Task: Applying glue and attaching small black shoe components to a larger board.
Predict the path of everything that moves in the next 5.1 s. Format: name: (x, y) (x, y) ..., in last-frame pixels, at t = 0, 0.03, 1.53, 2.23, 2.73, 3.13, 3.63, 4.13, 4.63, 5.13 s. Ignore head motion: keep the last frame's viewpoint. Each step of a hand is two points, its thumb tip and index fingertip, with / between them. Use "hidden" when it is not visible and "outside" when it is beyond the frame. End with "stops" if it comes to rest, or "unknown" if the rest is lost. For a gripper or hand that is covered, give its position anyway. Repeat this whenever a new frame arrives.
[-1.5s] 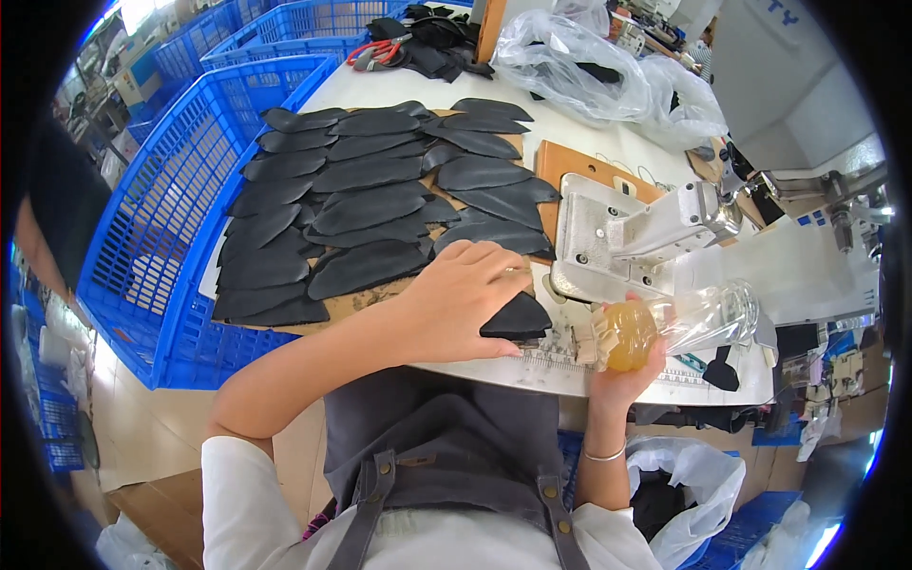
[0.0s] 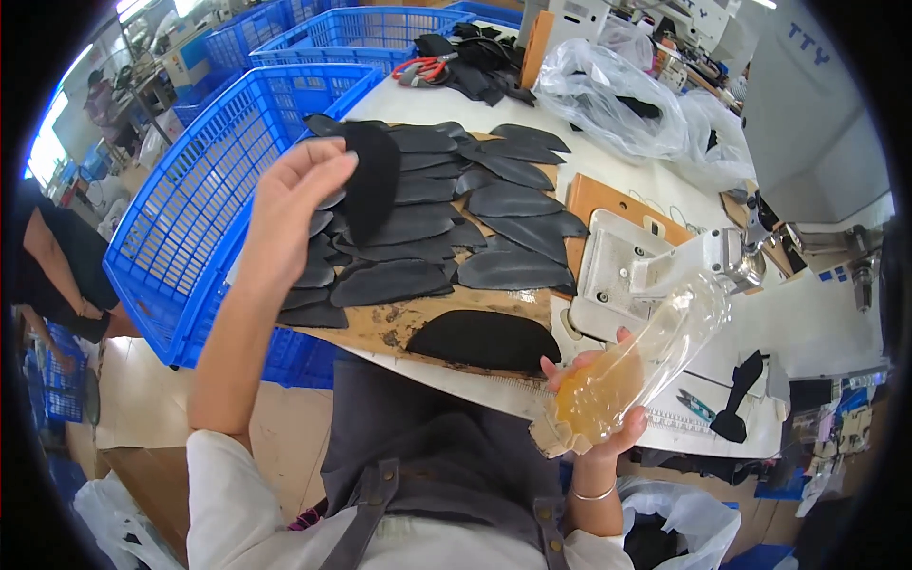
clear plastic bottle of yellow glue: (637, 365) (638, 363) (638, 372) (513, 245) (523, 258) (688, 353) (635, 325) (701, 380) (694, 384) (684, 379)
black oval shoe piece: (370, 180) (363, 163) hidden (343, 127) stops
left hand: (365, 170)/(367, 167) (357, 151)/(359, 148) (478, 148)/(481, 96) (417, 353)/(417, 342) (413, 353)/(420, 343) (412, 353)/(419, 342) (411, 351)/(417, 342) (523, 371)/(538, 315) (527, 361)/(539, 322) (529, 379)/(530, 338)
right hand: (648, 405)/(622, 324) (647, 407)/(623, 325) (638, 418)/(625, 334) (425, 335)/(490, 232) (434, 332)/(462, 277) (586, 352)/(683, 314) (540, 355)/(589, 311) (676, 384)/(703, 354) (672, 399)/(695, 351) (655, 405)/(686, 346)

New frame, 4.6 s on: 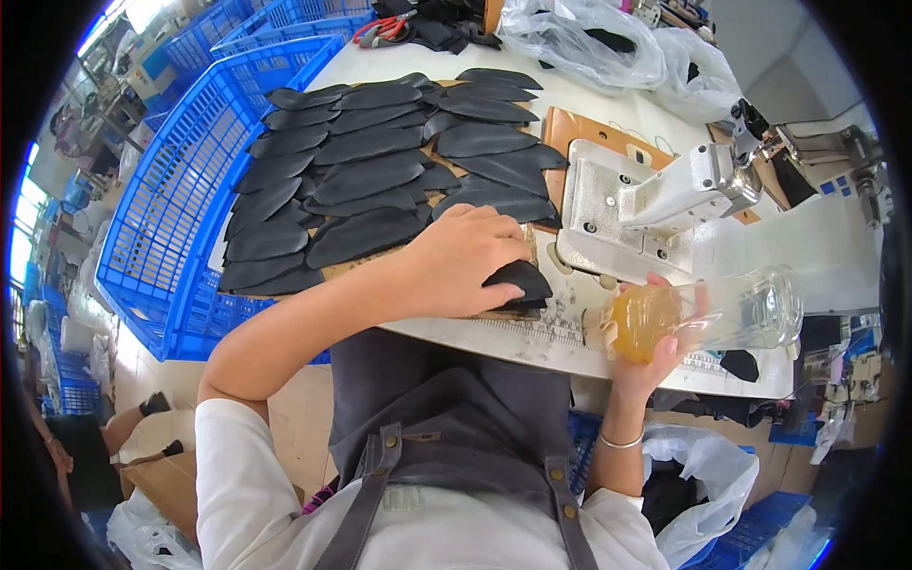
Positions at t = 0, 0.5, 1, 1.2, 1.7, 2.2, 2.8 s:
clear plastic bottle of yellow glue: (698, 316) (688, 311) (686, 309) (688, 308) (653, 292) (641, 286) (635, 282)
black oval shoe piece: (510, 279) (510, 279) (510, 279) (522, 287) (507, 276) (499, 281) (338, 162)
left hand: (515, 302)/(524, 259) (520, 321)/(515, 276) (537, 308)/(536, 282) (533, 303)/(530, 281) (513, 282)/(529, 246) (511, 301)/(498, 279) (326, 140)/(313, 147)
right hand: (676, 333)/(697, 282) (657, 340)/(686, 277) (655, 339)/(681, 275) (657, 342)/(681, 274) (643, 355)/(626, 246) (645, 353)/(612, 247) (643, 351)/(602, 244)

